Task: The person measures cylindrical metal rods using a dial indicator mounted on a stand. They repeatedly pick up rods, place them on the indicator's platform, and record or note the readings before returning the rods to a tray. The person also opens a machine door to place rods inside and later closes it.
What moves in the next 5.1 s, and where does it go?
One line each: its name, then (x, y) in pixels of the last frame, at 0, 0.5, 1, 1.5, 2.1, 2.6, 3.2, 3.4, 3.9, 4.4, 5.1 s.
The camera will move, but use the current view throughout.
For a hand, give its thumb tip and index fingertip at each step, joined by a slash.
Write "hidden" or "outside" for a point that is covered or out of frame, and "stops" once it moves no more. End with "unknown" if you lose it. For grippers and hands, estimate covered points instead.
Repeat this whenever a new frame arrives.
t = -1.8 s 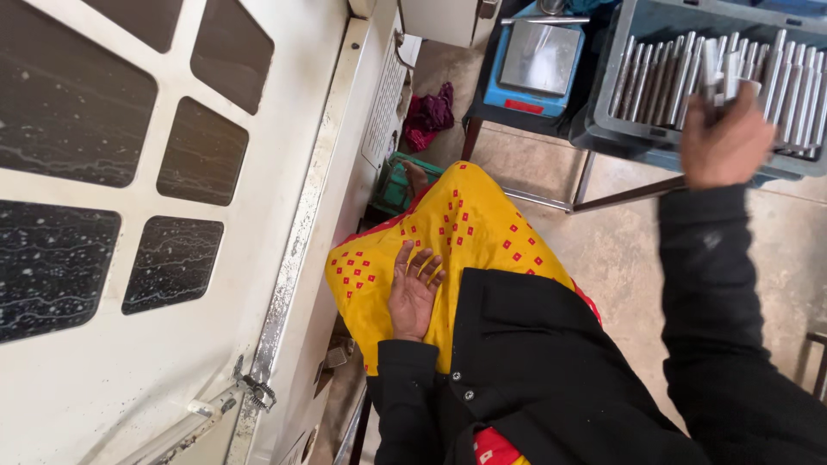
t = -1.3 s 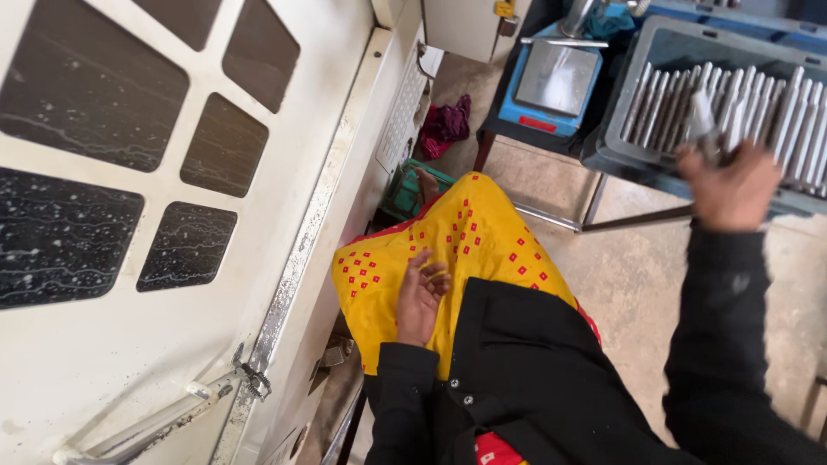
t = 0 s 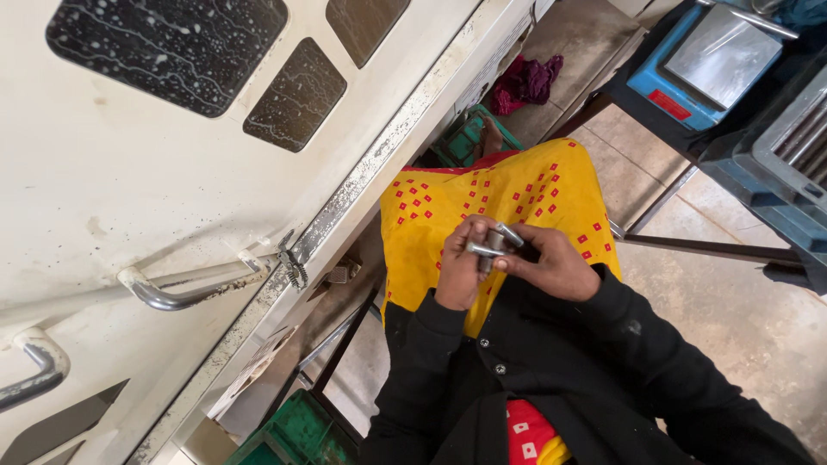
pair of steel rods: (500, 244) (494, 239) (505, 237) (494, 241) (496, 241) (507, 240) (496, 259) (505, 250) (479, 239) (510, 237) outside
flat metal snap gauge: (488, 252) (480, 248) (475, 245) (481, 249) (472, 246) (473, 245) (475, 257) (472, 248) (473, 254) (473, 250) (473, 240)
left hand: (474, 222)/(492, 230) (467, 221)/(486, 230) (464, 220)/(480, 228) (471, 223)/(491, 234) (461, 224)/(479, 230) (464, 224)/(481, 232) (474, 226)/(480, 240) (463, 223)/(477, 232) (467, 225)/(482, 236) (462, 225)/(474, 232) (458, 221)/(470, 228)
right hand: (497, 260)/(496, 241) (495, 250)/(498, 239) (488, 251)/(500, 228) (498, 260)/(497, 244) (499, 256)/(498, 235) (487, 253)/(504, 239) (494, 258)/(486, 231) (500, 238)/(490, 224) (482, 254)/(486, 235) (486, 249)/(504, 243) outside

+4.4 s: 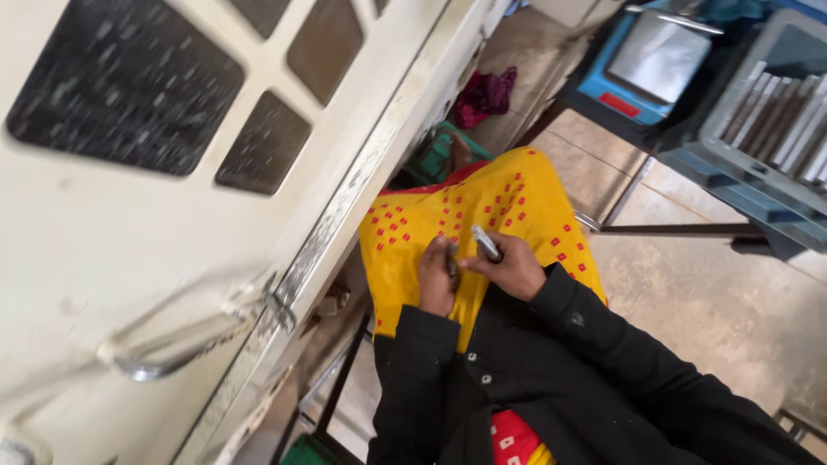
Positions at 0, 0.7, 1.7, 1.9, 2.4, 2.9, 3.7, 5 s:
pair of steel rods: (487, 245) outside (809, 102) (826, 95) (718, 138) (622, 198) (598, 177) outside
flat metal snap gauge: (452, 264) (446, 254) (448, 252) (447, 250) (446, 251) (449, 254) (447, 253) (433, 262)
left hand: (440, 240)/(453, 245) (436, 237)/(449, 242) (439, 235)/(452, 239) (439, 234)/(452, 239) (437, 234)/(449, 238) (441, 236)/(452, 240) (439, 236)/(449, 240) (426, 245)/(435, 247)
right hand: (466, 260)/(483, 252) (794, 98)/(807, 96) (785, 85)/(800, 84) (787, 85)/(808, 81) (693, 131)/(687, 122) (582, 186)/(583, 179) (588, 181)/(568, 163) outside

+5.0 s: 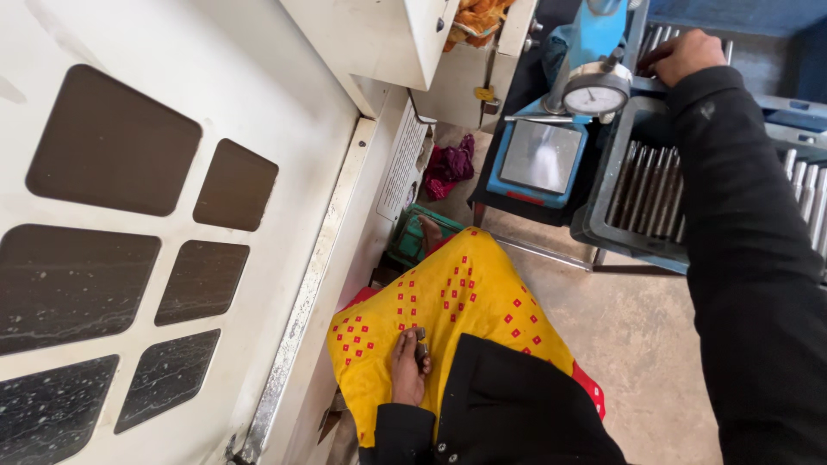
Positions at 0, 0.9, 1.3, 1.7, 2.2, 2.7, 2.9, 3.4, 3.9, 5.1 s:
flat metal snap gauge: (420, 347) (419, 347) (419, 343) (419, 344) (426, 332) (494, 331) (602, 246) hidden hidden hidden
single steel rod: (548, 119) (548, 119) (548, 119) (548, 119) (548, 119) (548, 119) (548, 119) (548, 119) (551, 122) (574, 105)
left hand: (410, 333)/(420, 332) (409, 331)/(419, 333) (409, 330)/(420, 331) (409, 330)/(419, 330) (418, 333)/(421, 319) (492, 336)/(482, 296) (473, 332)/(473, 304) (439, 321)/(445, 308) stops
right hand: (655, 62)/(649, 58) (661, 48)/(666, 23) (663, 58)/(669, 27) (664, 55)/(674, 28) (686, 52)/(693, 28) (497, 326)/(494, 310) (588, 234)/(587, 229) (652, 186)/(659, 185) (600, 127)/(593, 108) (619, 101)/(624, 98)

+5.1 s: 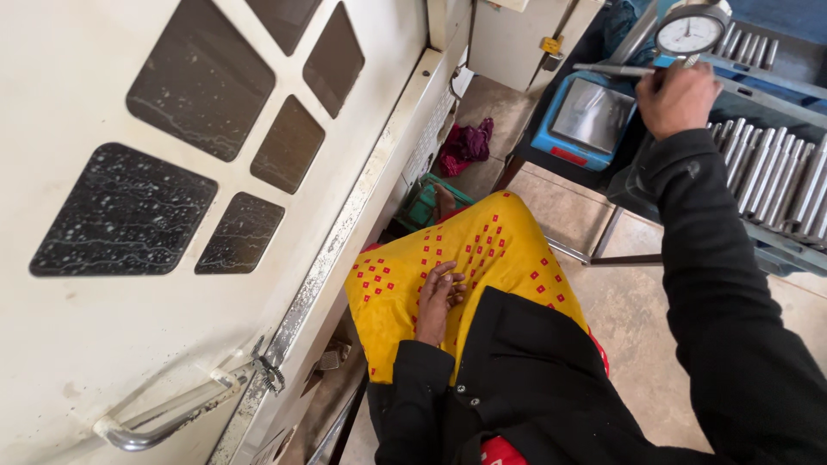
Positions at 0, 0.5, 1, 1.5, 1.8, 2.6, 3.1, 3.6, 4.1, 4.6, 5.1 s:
single steel rod: (620, 70) (635, 113) (607, 114) (609, 111) (609, 115) (620, 92) (622, 85) (623, 83) stops
right hand: (654, 81)/(659, 80) (679, 105)/(677, 99) (613, 113)/(626, 96) (590, 131)/(600, 121) (590, 134)/(601, 126) (597, 113)/(612, 108) (599, 109)/(611, 104) (599, 107)/(612, 102) stops

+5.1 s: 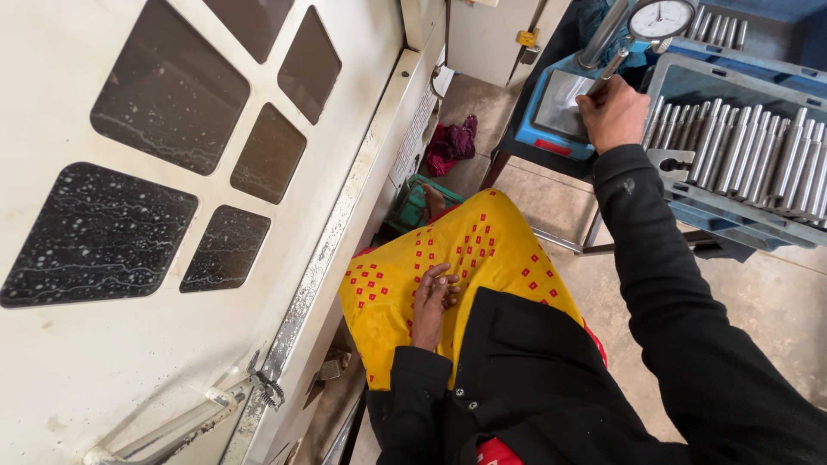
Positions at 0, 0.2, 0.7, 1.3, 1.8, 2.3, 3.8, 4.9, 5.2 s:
single steel rod: (603, 76) (604, 76) (592, 99) (613, 115) (597, 100) (603, 107) (616, 78) (608, 93) (603, 112)
right hand: (580, 98)/(597, 96) (580, 99)/(597, 95) (577, 112)/(590, 113) (595, 121)/(611, 113) (577, 116)/(585, 110) (582, 127)/(594, 123) (591, 99)/(606, 94) (584, 118)/(592, 112) (581, 134)/(590, 126)

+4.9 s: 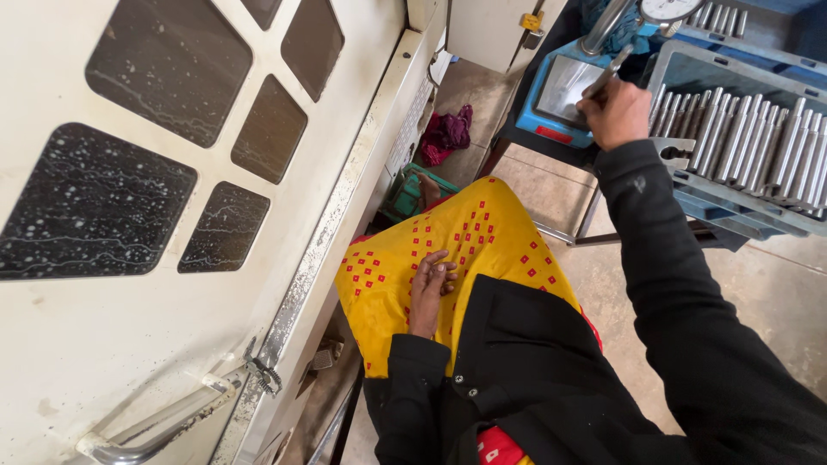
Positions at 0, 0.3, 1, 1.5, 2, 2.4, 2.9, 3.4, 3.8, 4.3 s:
single steel rod: (606, 75) (601, 95) (615, 67) (612, 65) (610, 70) (612, 72) (610, 72) (612, 72) (622, 81) (609, 54)
right hand: (581, 101)/(590, 95) (578, 117)/(587, 109) (590, 93)/(602, 85) (591, 89)/(604, 82) (608, 86)/(616, 70) (627, 87)/(628, 67) (626, 88)/(625, 66) (627, 84)/(626, 67) (627, 69)/(632, 69) (614, 47)/(630, 37)

